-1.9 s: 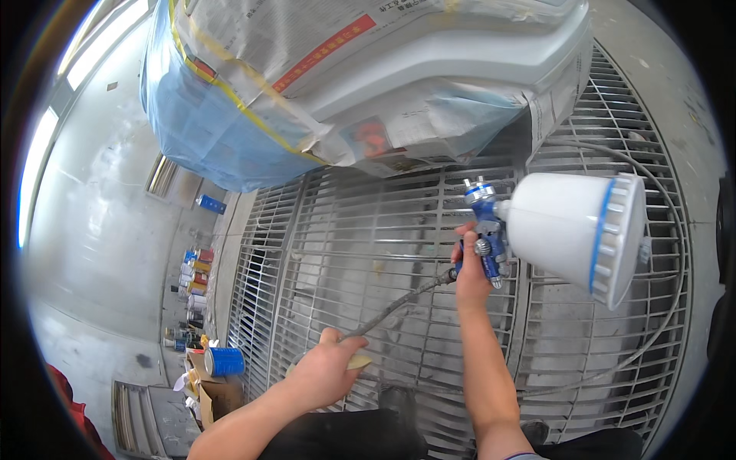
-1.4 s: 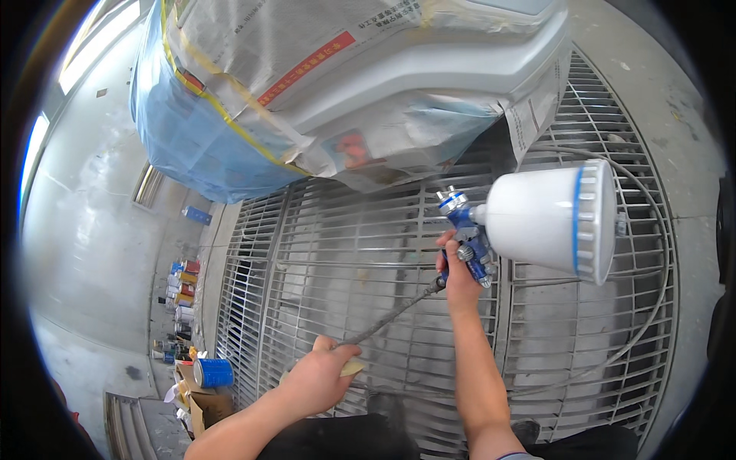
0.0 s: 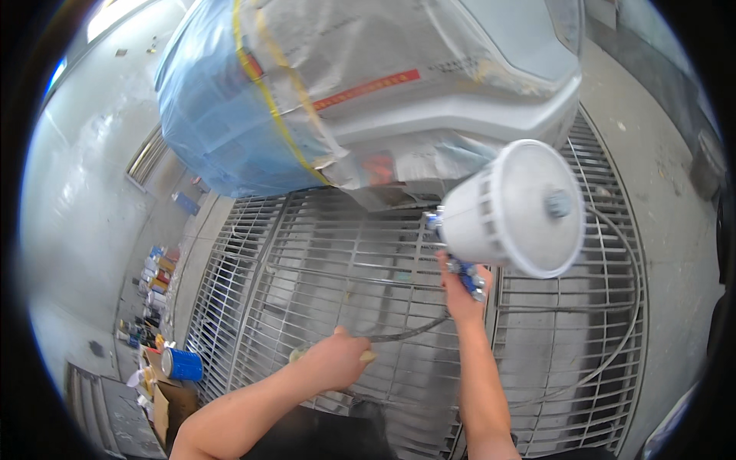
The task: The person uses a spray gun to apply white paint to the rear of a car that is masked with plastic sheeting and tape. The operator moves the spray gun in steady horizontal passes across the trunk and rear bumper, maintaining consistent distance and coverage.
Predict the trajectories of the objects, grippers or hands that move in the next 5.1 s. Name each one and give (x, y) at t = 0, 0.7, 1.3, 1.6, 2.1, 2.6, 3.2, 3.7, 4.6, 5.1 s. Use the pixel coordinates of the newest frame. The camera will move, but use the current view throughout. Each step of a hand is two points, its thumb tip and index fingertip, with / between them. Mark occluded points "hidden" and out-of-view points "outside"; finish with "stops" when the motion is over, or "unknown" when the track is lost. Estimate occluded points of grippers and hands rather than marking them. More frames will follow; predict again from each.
blue spray gun with white cup: (481, 224) (461, 145) (455, 126) (427, 109) (576, 76) (534, 89) (613, 101) (610, 104) (512, 92) (564, 82)
gray air hose: (397, 336) (361, 338) (345, 332) (333, 333) (446, 357) (444, 350) (449, 342) (454, 324) (448, 352) (450, 340)
yellow tack cloth: (367, 358) (449, 402) (436, 369) (435, 367) (370, 331) (376, 347) (378, 344) (387, 341) (363, 326) (365, 325)
left hand: (370, 360)/(368, 352) (481, 356)/(481, 352) (458, 367)/(469, 344) (453, 371)/(470, 340) (416, 339)/(415, 340) (418, 335)/(405, 333) (419, 332)/(405, 335) (428, 319)/(412, 326) (423, 346)/(405, 345) (427, 337)/(409, 340)
right hand: (443, 259)/(443, 260) (425, 223)/(423, 230) (416, 215)/(417, 219) (394, 200)/(402, 212) (534, 173)/(534, 189) (511, 189)/(516, 205) (576, 174)/(574, 190) (581, 165)/(580, 183) (478, 182)/(492, 178) (525, 175)/(540, 159)

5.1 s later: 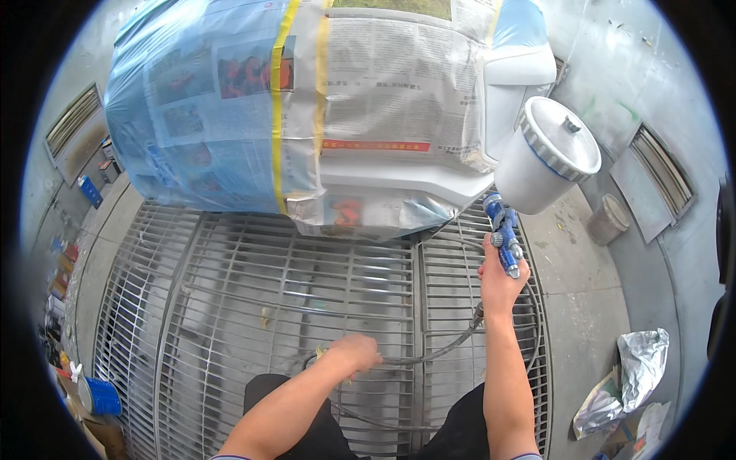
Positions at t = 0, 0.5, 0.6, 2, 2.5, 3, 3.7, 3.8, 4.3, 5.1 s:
blue spray gun with white cup: (529, 184) (458, 178) (472, 171) (444, 164) (413, 159) (507, 194) (537, 204) (517, 198) (503, 192) (532, 275)
gray air hose: (403, 361) (393, 368) (393, 369) (398, 370) (401, 384) (403, 383) (396, 363) (394, 364) (393, 362) (398, 382)
left hand: (382, 360)/(363, 364) (377, 368)/(359, 369) (376, 367)/(358, 368) (374, 377)/(370, 371) (377, 388)/(371, 377) (372, 379)/(366, 376) (360, 362)/(358, 361) (363, 363)/(359, 362) (360, 365)/(355, 366) (367, 367)/(353, 361)
right hand: (486, 241)/(496, 229) (424, 243)/(430, 227) (439, 240)/(447, 225) (404, 241)/(410, 236) (379, 246)/(387, 248) (456, 252)/(453, 258) (483, 241)/(477, 248) (466, 242)/(462, 251) (455, 236)/(452, 244) (490, 302)/(484, 307)

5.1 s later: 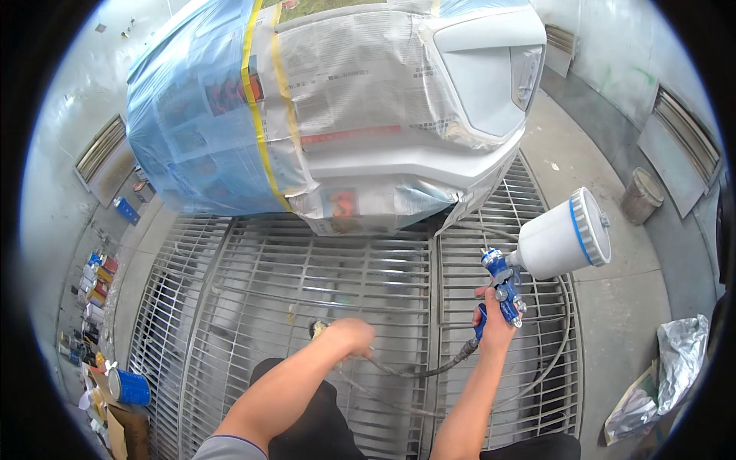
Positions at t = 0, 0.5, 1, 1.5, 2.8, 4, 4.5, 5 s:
blue spray gun with white cup: (538, 253) (558, 245) (534, 167) (538, 168) (540, 193) (549, 237) (500, 235) (440, 240)
gray air hose: (403, 374) (406, 375) (423, 354) (422, 352) (417, 362) (408, 350) (394, 358) (364, 352)
yellow tack cloth: (320, 330) (320, 332) (333, 335) (334, 341) (324, 346) (316, 342) (306, 342) (282, 347)
left hand: (370, 357)/(358, 351) (373, 360)/(358, 356) (401, 349)/(389, 344) (404, 350)/(391, 346) (389, 356)/(374, 352) (380, 348)/(361, 346) (369, 352)/(351, 346) (334, 349)/(326, 345)
right hand: (491, 286)/(486, 292) (507, 280)/(502, 283) (500, 225)/(494, 233) (505, 217)/(499, 227) (503, 233)/(498, 240) (509, 257)/(503, 261) (458, 270)/(453, 274) (399, 274)/(401, 278)

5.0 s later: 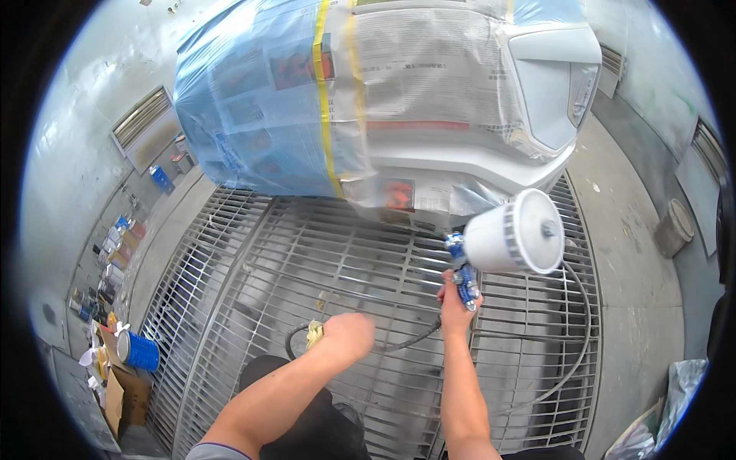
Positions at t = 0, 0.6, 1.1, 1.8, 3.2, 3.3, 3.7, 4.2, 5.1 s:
blue spray gun with white cup: (490, 244) (440, 201) (466, 138) (453, 135) (617, 254) (608, 237) (653, 187) (638, 174) (626, 181)
gray air hose: (397, 347) (408, 366) (421, 360) (413, 377) (434, 351) (443, 355) (482, 321) (552, 318) (584, 320)
yellow tack cloth: (314, 332) (329, 340) (344, 333) (350, 338) (373, 309) (381, 312) (396, 310) (511, 316) (531, 346)
left hand: (367, 341)/(359, 336) (369, 355)/(371, 351) (381, 355)/(385, 347) (375, 371)/(377, 362) (412, 313)/(416, 313) (417, 317)/(421, 317) (456, 316)/(447, 311) (524, 317)/(510, 306) (570, 332)/(562, 324)
right hand: (445, 273)/(447, 278) (420, 259)/(422, 265) (431, 212)/(441, 208) (417, 208)/(419, 219) (563, 280)/(562, 280) (556, 272)/(553, 273) (609, 209)/(608, 202) (621, 200)/(613, 207) (611, 213)/(608, 219)

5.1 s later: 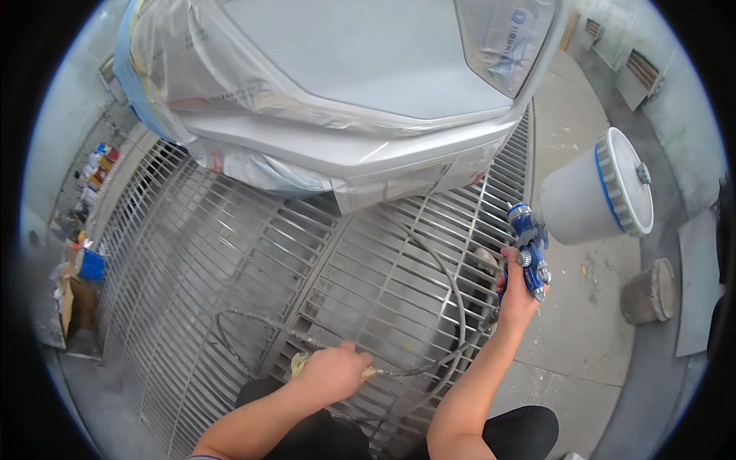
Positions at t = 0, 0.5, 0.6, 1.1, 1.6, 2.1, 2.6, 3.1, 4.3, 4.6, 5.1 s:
blue spray gun with white cup: (566, 209) (592, 126) (600, 123) (593, 136) (580, 145) (584, 137) (579, 95) (550, 92) (568, 163) (563, 158) (556, 150)
gray air hose: (403, 373) (397, 357) (400, 361) (412, 377) (400, 377) (402, 366) (436, 379) (441, 391) (386, 372) (378, 369) (392, 383)
yellow tack cloth: (300, 363) (333, 353) (323, 363) (361, 410) (322, 412) (324, 404) (355, 412) (357, 413) (300, 403) (294, 419) (312, 428)
left hand: (368, 375)/(367, 360) (344, 356)/(349, 336) (335, 367)/(344, 347) (379, 413)/(377, 404) (364, 396)/(348, 401) (371, 387)/(357, 394) (405, 397)/(386, 401) (409, 402)/(394, 406) (345, 388)/(323, 392) (338, 393)/(316, 401) (355, 403)/(331, 412)
right hand: (510, 250)/(505, 256) (550, 196)/(548, 211) (563, 193)/(562, 208) (556, 188)/(552, 198) (536, 190)/(528, 196) (539, 184)/(539, 179) (555, 168)/(565, 154) (549, 172)/(555, 164) (517, 204)/(509, 213) (517, 194)/(508, 203) (517, 191)/(507, 202)

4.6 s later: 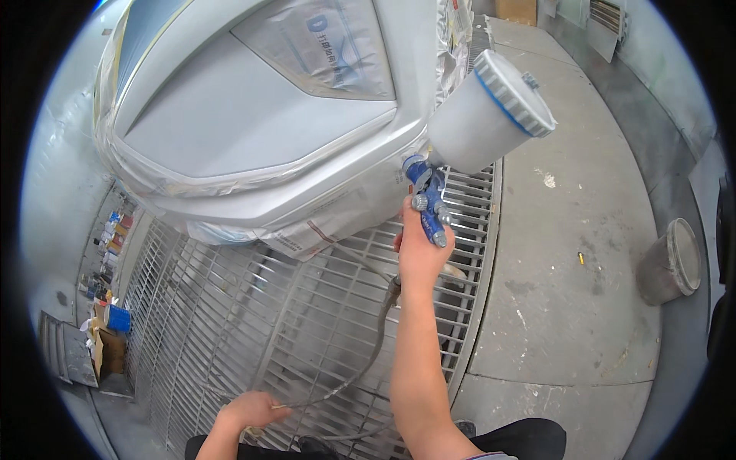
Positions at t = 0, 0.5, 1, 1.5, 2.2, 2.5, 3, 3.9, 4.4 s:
blue spray gun with white cup: (462, 140) (452, 134) (451, 109) (405, 106) (297, 167) (413, 105) (471, 149) (398, 213) (368, 216)
gray air hose: (333, 392) (346, 406) (366, 400) (376, 398) (370, 440) (381, 426) (380, 425) (366, 434) (368, 436)
yellow tack cloth: (253, 430) (265, 439) (294, 441) (312, 443) (295, 451) (306, 450) (297, 451) outside outside
left hand: (290, 411)/(277, 418) (302, 421)/(288, 428) (329, 418)/(319, 420) (345, 420)/(337, 425) (341, 446)/(325, 449) (352, 437)/(333, 441) (347, 436)/(346, 442) (333, 453)/(340, 453) (341, 450)/(347, 455)
right hand: (408, 202)/(404, 214) (408, 198)/(405, 212) (426, 192)/(433, 195) (427, 184)/(432, 160) (315, 256)/(322, 258) (414, 198)/(424, 212) (441, 219)/(442, 227) (383, 273)/(387, 261) (364, 279)/(367, 262)

